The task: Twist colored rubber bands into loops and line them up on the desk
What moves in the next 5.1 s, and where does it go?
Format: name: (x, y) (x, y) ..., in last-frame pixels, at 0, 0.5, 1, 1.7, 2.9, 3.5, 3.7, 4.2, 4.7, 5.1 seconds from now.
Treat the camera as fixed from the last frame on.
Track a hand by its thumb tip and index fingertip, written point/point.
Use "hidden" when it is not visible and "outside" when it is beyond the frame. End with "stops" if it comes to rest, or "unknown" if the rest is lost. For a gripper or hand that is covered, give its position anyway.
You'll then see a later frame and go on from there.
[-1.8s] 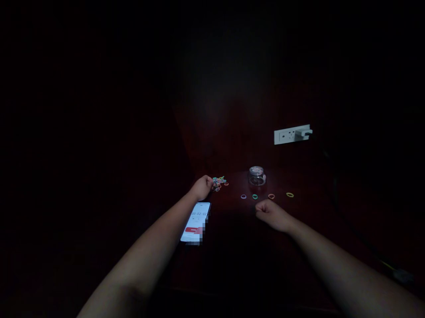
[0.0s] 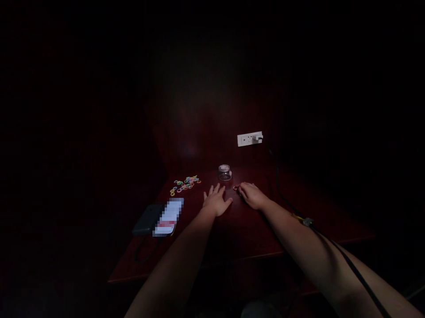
left hand: (232, 198)/(225, 186) (238, 200)/(231, 189) (239, 200)/(232, 187) (228, 200)/(217, 186) (218, 205)/(219, 205) stops
right hand: (240, 190)/(239, 191) (242, 190)/(242, 191) (246, 186)/(245, 187) (250, 183)/(249, 184) (220, 206)/(221, 205) stops

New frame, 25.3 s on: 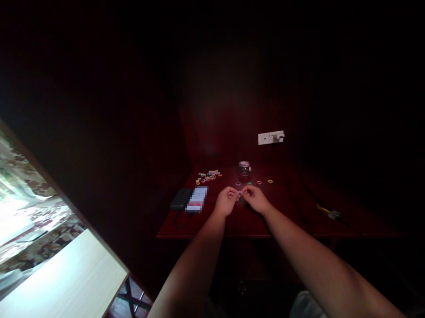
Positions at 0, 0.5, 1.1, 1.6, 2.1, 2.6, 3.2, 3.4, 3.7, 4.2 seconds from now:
light blue rubber band: (240, 193) (241, 193) (239, 193) (230, 186) hidden hidden hidden hidden hidden hidden
left hand: (239, 194)/(238, 194) (241, 194)/(241, 195) (240, 196)/(239, 195) (229, 188)/(230, 188) (240, 192)/(231, 184) unknown
right hand: (239, 194)/(242, 195) (241, 193)/(244, 195) (242, 192)/(244, 193) (264, 181)/(264, 181) (270, 174)/(269, 174) (269, 170)/(268, 169) (269, 167)/(268, 167) (272, 167)/(270, 166) (270, 167)/(268, 166) (271, 165)/(267, 168)

